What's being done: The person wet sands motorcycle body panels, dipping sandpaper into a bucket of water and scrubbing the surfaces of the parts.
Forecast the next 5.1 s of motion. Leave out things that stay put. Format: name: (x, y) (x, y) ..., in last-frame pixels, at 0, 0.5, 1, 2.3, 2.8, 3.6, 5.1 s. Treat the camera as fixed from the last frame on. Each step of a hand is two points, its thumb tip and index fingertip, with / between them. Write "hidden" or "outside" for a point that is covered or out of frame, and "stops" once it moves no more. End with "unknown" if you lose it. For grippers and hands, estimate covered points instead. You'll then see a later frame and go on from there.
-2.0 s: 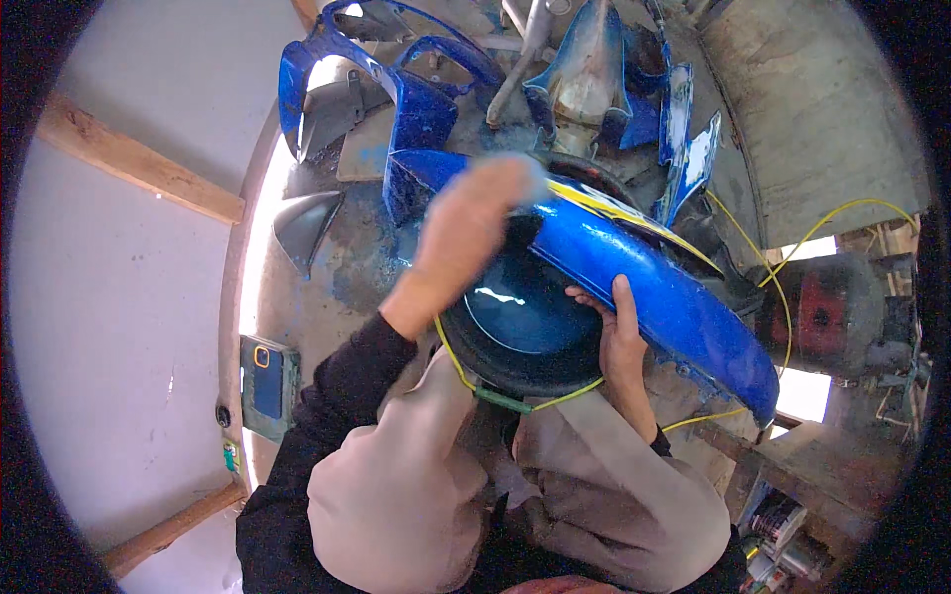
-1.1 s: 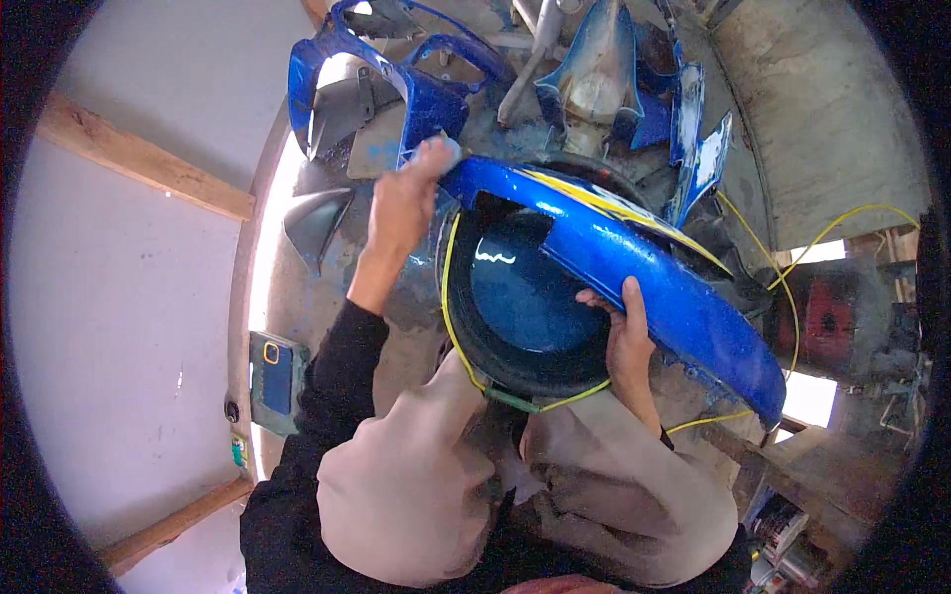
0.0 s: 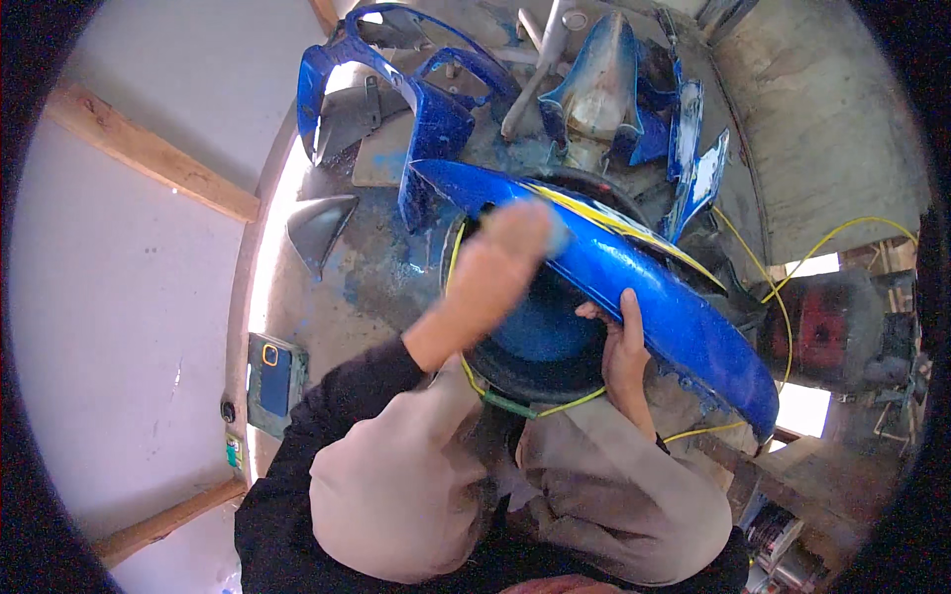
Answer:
folded blue-grey sandpaper: (544, 232) (534, 216) (514, 191) (483, 161) (498, 193) (475, 187) (468, 173)
left hand: (522, 245)/(547, 210) (508, 236)/(536, 207) (499, 211)/(527, 185) (476, 180)/(498, 157) (470, 199)/(492, 176) (454, 195)/(468, 173) (446, 184)/(455, 161)

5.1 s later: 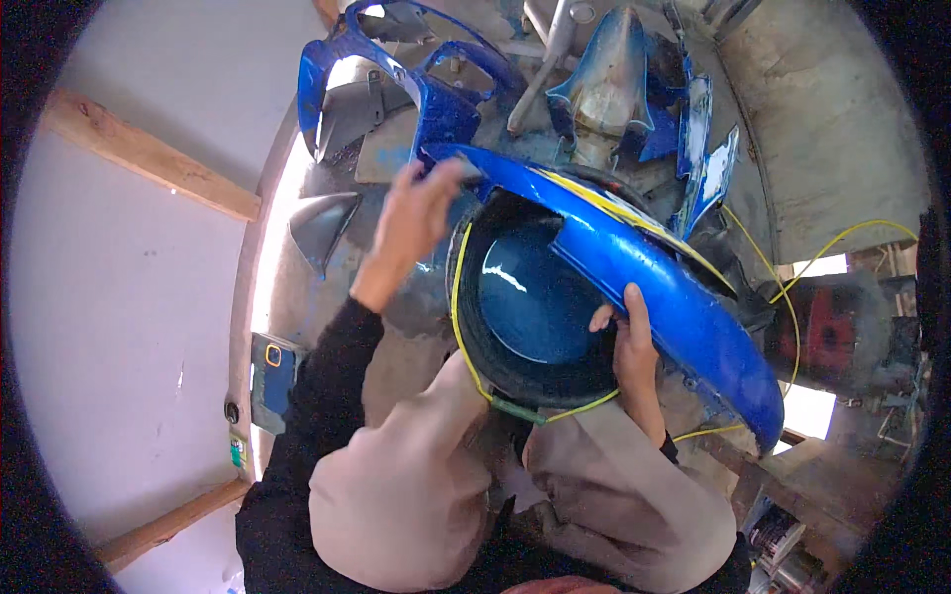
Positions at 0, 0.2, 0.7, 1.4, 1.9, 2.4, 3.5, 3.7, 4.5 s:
folded blue-grey sandpaper: (461, 172) (434, 154) (454, 156) (503, 160) (531, 177) (583, 242) (563, 212) (509, 159) (577, 222)
left hand: (438, 185)/(446, 160) (442, 182)/(452, 158) (465, 176)/(476, 155) (499, 189)/(527, 163) (518, 200)/(545, 170) (536, 245)/(573, 217) (535, 225)/(562, 194) (484, 183)/(503, 153) (546, 231)/(577, 201)

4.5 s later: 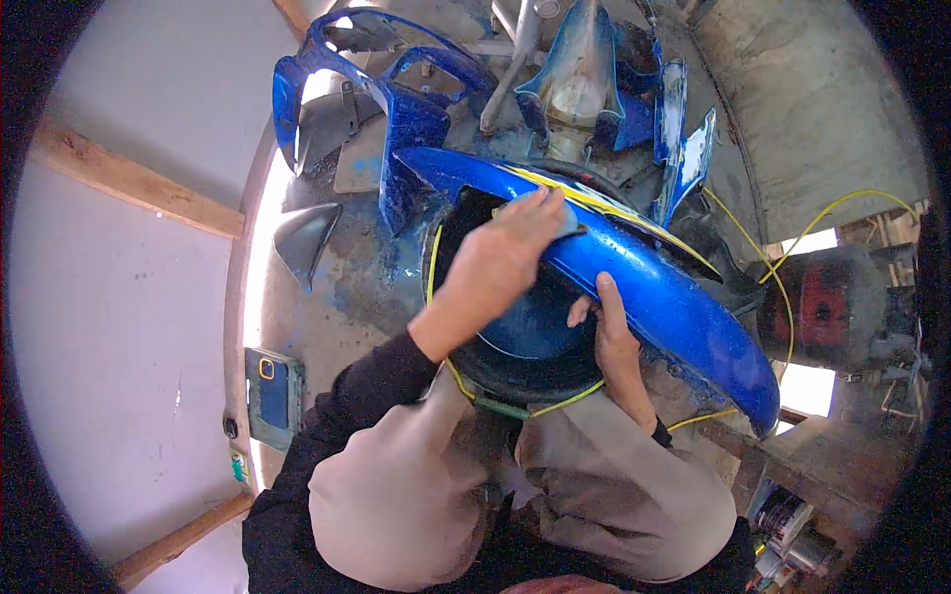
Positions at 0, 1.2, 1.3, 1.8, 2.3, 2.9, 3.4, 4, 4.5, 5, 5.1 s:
folded blue-grey sandpaper: (551, 218) (469, 167) (534, 217) (546, 226) (544, 216) (443, 160) (438, 172) (439, 188) (426, 181) (423, 189) (417, 178)
left hand: (521, 229)/(550, 198) (463, 185)/(480, 165) (504, 218)/(528, 194) (518, 219)/(543, 196) (520, 222)/(545, 203) (434, 178)/(450, 158) (423, 186)/(441, 165) (413, 201)/(434, 172) (409, 194)/(430, 168) (403, 205)/(417, 169) (408, 203)/(427, 168)
right hand: (601, 270)/(577, 293) (604, 271)/(586, 275) stops

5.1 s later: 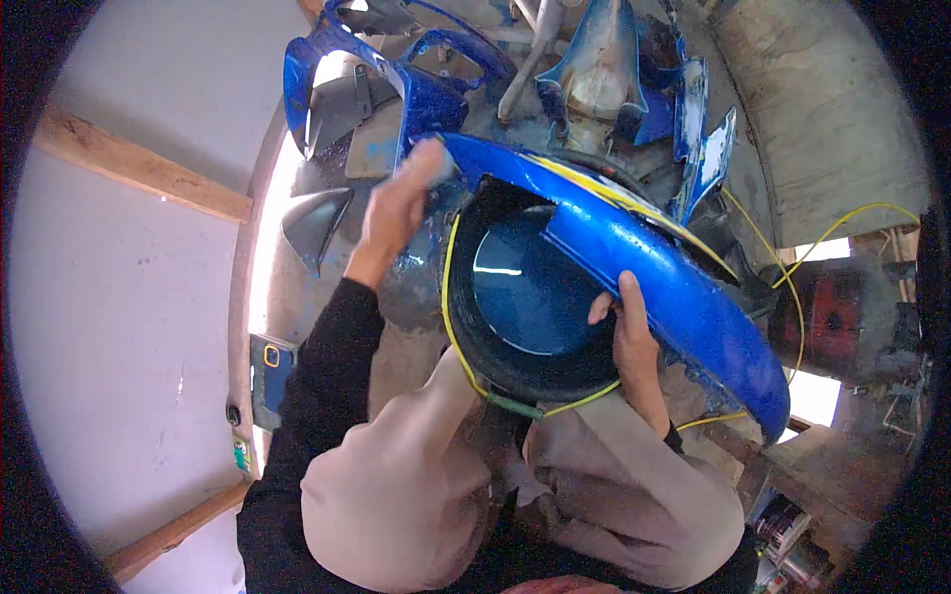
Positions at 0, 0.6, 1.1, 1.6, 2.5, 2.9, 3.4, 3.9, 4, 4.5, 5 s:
folded blue-grey sandpaper: (434, 160) (452, 182) (431, 156) (432, 158) (430, 149) (443, 164) (444, 164) (413, 135) (409, 138) (463, 143) (461, 134)
left hand: (423, 187)/(444, 151) (433, 196)/(459, 163) (426, 180)/(448, 139) (412, 181)/(440, 135) (421, 188)/(450, 144) (413, 186)/(445, 135) (418, 188)/(457, 144) (410, 144)/(397, 115) (404, 141)/(392, 122) (476, 159)/(474, 143) (471, 144)/(474, 130)
right hand: (623, 269)/(605, 273) (622, 268)/(602, 276) (622, 270)/(605, 272) (625, 269)/(604, 273) (626, 269)/(601, 288) (624, 270)/(605, 273) (628, 270)/(598, 303) (624, 272)/(602, 281) (628, 270)/(601, 296) (622, 270)/(602, 275) (628, 269)/(598, 296)

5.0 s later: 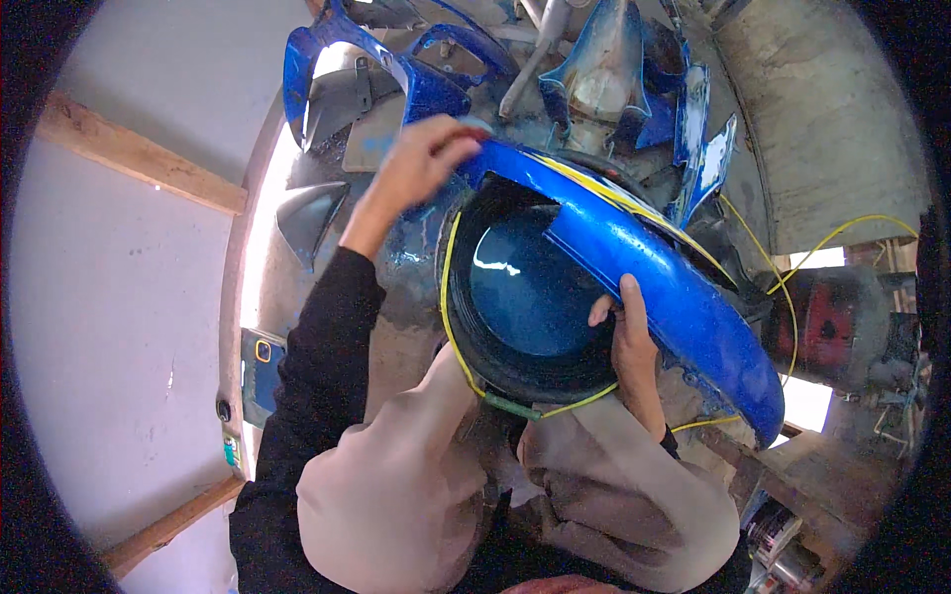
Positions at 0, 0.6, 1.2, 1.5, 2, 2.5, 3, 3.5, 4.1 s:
folded blue-grey sandpaper: (468, 132) (453, 128) (495, 139) (524, 147) (474, 128) (462, 125) (519, 145) (552, 185) (546, 159)
left hand: (478, 142)/(481, 128) (467, 143)/(469, 129) (495, 159)/(499, 146) (511, 170)/(515, 158) (487, 153)/(486, 142) (473, 144)/(471, 131) (507, 169)/(508, 159) (543, 197)/(545, 183) (523, 171)/(526, 153)
right hand: (630, 272)/(599, 298) (620, 271)/(600, 273) (625, 268)/(607, 272) (625, 271)/(606, 275) (623, 270)/(605, 272) (626, 267)/(605, 277) (627, 267)/(603, 273) (627, 266)/(598, 294) (613, 273)/(604, 296)

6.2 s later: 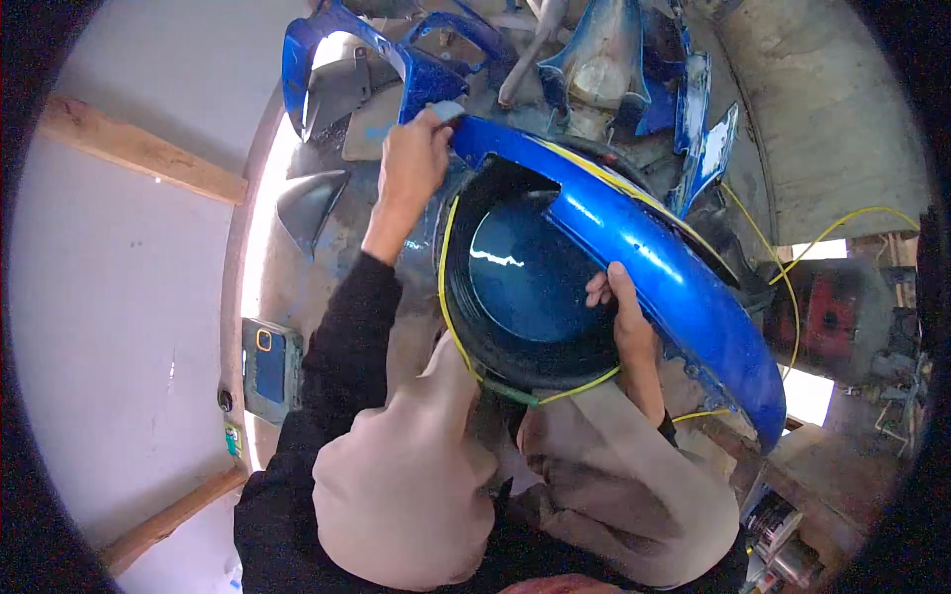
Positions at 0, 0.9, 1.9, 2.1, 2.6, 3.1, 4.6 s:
folded blue-grey sandpaper: (443, 114) (435, 115) (459, 114) (490, 128) (494, 132) (468, 122) (575, 181)
left hand: (470, 136)/(470, 125) (449, 131)/(449, 117) (468, 132)/(471, 121) (459, 145)/(460, 130) (487, 148)/(487, 134) (483, 135)/(482, 123) (550, 196)/(561, 168)

